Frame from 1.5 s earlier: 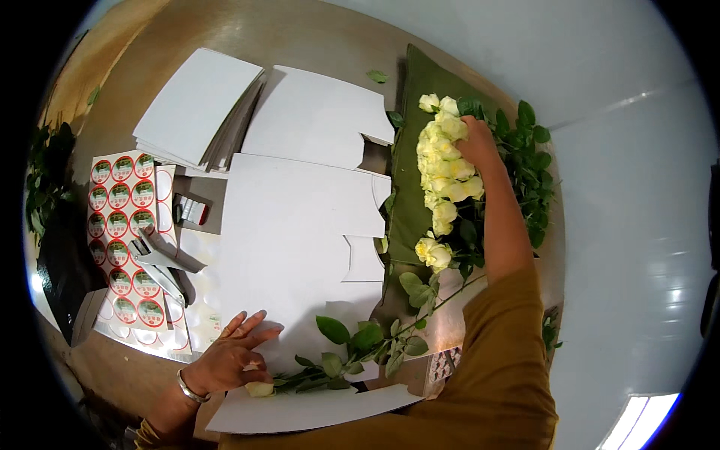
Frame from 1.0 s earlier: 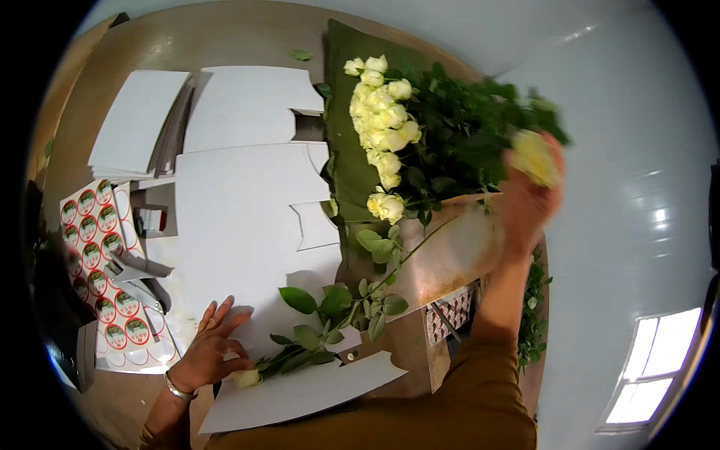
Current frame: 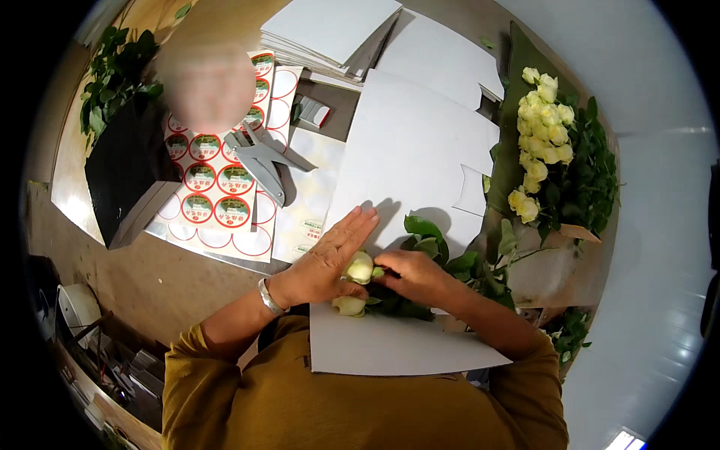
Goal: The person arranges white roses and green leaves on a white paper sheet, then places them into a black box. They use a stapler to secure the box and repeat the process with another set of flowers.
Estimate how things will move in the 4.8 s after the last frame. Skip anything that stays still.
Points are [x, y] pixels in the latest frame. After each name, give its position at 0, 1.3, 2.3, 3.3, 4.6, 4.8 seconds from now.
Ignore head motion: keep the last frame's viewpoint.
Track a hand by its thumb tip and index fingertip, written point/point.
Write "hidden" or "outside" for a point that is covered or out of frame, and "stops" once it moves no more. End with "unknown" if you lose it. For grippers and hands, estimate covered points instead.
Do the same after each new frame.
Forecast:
white rose with leafy stem: hidden [581, 202] [522, 176] stops
white rose with leafy stem: hidden hidden [610, 206] [548, 184] [554, 197] [554, 197]
white rose with leafy stem: hidden hidden hidden hidden [630, 196] [643, 229]
left hand: [362, 293]/[379, 220] [347, 297]/[362, 272] [348, 297]/[363, 272] [354, 302]/[364, 277] [348, 298]/[362, 273] [348, 297]/[360, 272]
right hand: [380, 280]/[379, 266] [577, 216]/[590, 193] [597, 213]/[610, 195] [541, 200]/[545, 181] [615, 191]/[633, 177] [614, 215]/[635, 203]

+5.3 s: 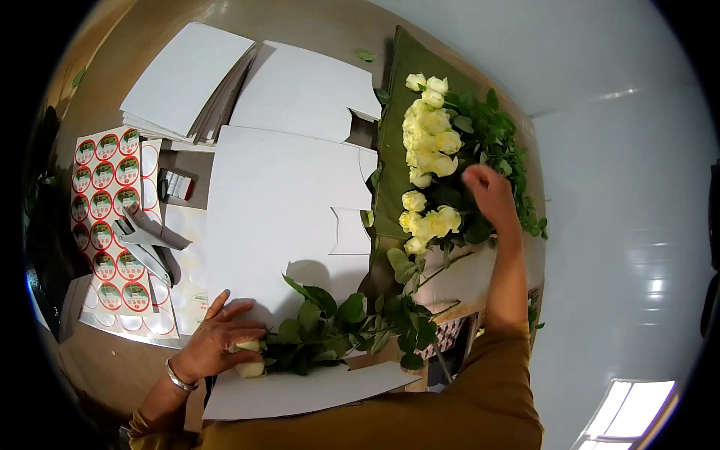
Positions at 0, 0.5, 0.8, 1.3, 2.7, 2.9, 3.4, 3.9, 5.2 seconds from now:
white rose with leafy stem: hidden [609, 210] [411, 239] [254, 315] [252, 313] [252, 313] hidden hidden hidden
white rose with leafy stem: hidden hidden hidden hidden [426, 317] [319, 265] [253, 305] [250, 321] hidden
white rose with leafy stem: hidden hidden hidden hidden hidden hidden [449, 151] [461, 157] [255, 277]
left hand: [260, 363]/[262, 338] [258, 349]/[261, 335] [260, 345]/[266, 313] [265, 347]/[258, 290] [261, 323]/[262, 308] [261, 321]/[239, 268] [259, 326]/[260, 283] [253, 315]/[253, 293] [263, 309]/[259, 259]
right hand: [459, 182]/[467, 170] [591, 196]/[593, 187] [455, 256]/[442, 231] [284, 309]/[276, 290] [440, 293]/[429, 274] [353, 275]/[339, 243] [288, 281]/[285, 266] [457, 170]/[469, 147] [258, 198]/[249, 170]

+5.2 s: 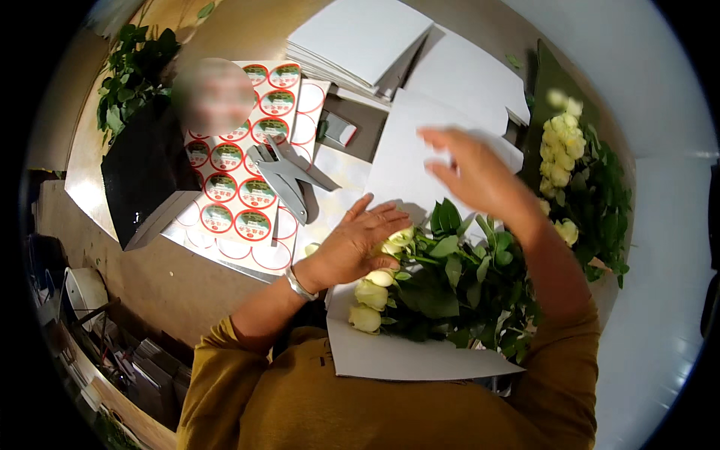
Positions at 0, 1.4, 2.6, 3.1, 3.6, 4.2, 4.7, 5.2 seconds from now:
small white cardboard sheet: [360, 36] [400, 274] [405, 259] [396, 270] [397, 268] [404, 272] [408, 260] [405, 264]
white rose with leafy stem: hidden hidden hidden [574, 159] [666, 249] [618, 240] [368, 333] [369, 332]
left hand: [395, 271]/[409, 223] [413, 230]/[412, 216] [370, 327]/[401, 251] [367, 331]/[391, 253] [364, 327]/[403, 250] [381, 323]/[407, 251] [393, 306]/[409, 251] [383, 333]/[399, 254]
right hand: [430, 165]/[423, 137] [430, 229]/[440, 209] [392, 315]/[398, 274] [576, 174]/[581, 159] [656, 252]/[657, 249] [617, 275]/[628, 252] [392, 337]/[385, 325] [560, 195]/[558, 180]

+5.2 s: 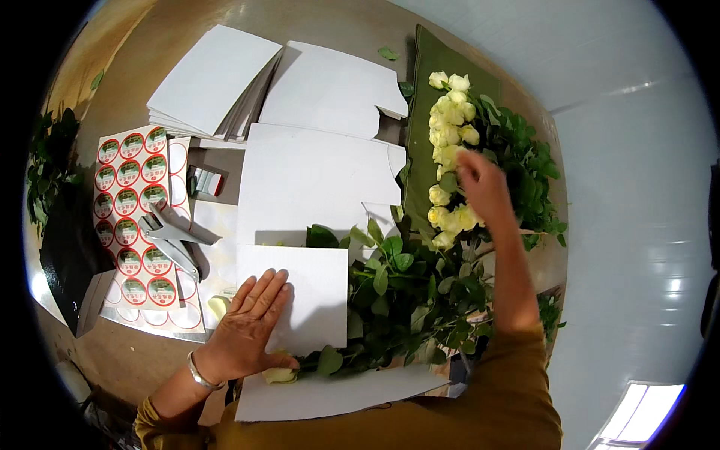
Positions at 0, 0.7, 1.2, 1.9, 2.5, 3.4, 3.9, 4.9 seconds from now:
white rose with leafy stem: hidden [541, 212] [516, 210] [463, 192] stops
white rose with leafy stem: hidden hidden hidden hidden [535, 206] [559, 179] [501, 206] [479, 206]
white rose with leafy stem: hidden hidden hidden hidden hidden hidden [469, 151] [568, 214]
right hand: [454, 178]/[449, 163] [533, 214]/[547, 192] [512, 215]/[532, 195] [463, 131]/[470, 123] [517, 210]/[533, 185] [566, 210]/[568, 197] [519, 217]/[515, 206] [556, 220]/[573, 204]

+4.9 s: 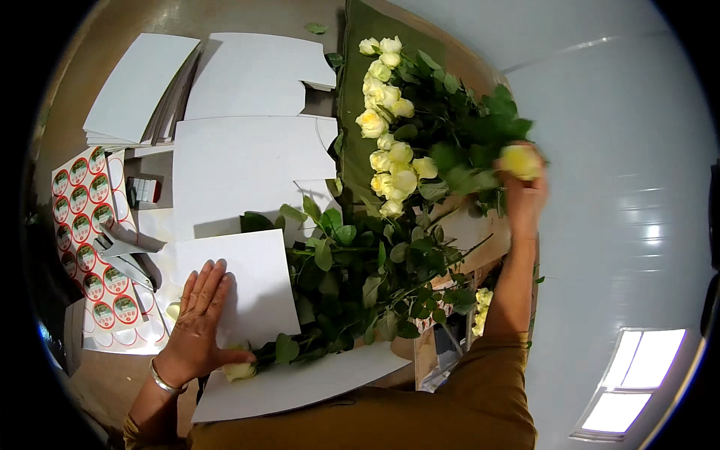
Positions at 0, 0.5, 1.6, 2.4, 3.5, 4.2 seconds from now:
white rose with leafy stem: [521, 162] [436, 181] hidden [429, 182] stops
white rose with leafy stem: [372, 124] [372, 124] [410, 140] [628, 394] hidden hidden
white rose with leafy stem: hidden hidden hidden hidden [399, 114] [589, 189]
left hand: [246, 362]/[229, 279] [255, 361]/[231, 279] [245, 357]/[224, 278] [226, 344]/[222, 271] [248, 364]/[226, 282] [248, 362]/[224, 282]
right hand: [509, 170]/[525, 151] [438, 196]/[442, 165] [398, 156]/[448, 108] [632, 396]/[636, 381] [407, 124]/[411, 103] [541, 172]/[567, 154]

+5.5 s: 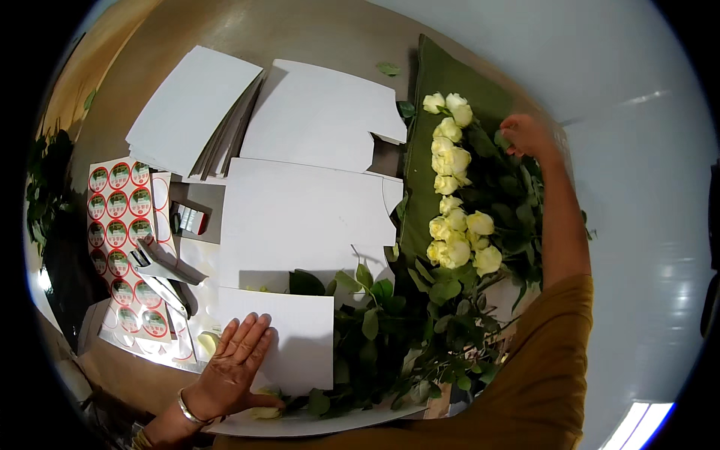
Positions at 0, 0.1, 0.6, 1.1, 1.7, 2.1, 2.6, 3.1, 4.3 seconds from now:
white rose with leafy stem: [448, 130] [448, 130] [442, 147] [486, 274] hidden hidden [361, 352] [278, 375] [269, 399]
white rose with leafy stem: hidden hidden hidden [433, 106] [433, 106] [433, 106] [433, 106] [433, 106] [491, 151]
left hand: [283, 405]/[269, 334] [284, 404]/[272, 333] [282, 407]/[269, 337] [280, 403]/[273, 331] [282, 399]/[272, 328] [283, 400]/[272, 328] [290, 398]/[280, 328] [288, 403]/[278, 340] [275, 412]/[281, 388]
right hand: [502, 130]/[503, 129] [494, 158]/[494, 162] [433, 138]/[451, 120] [480, 279]/[492, 235] unknown

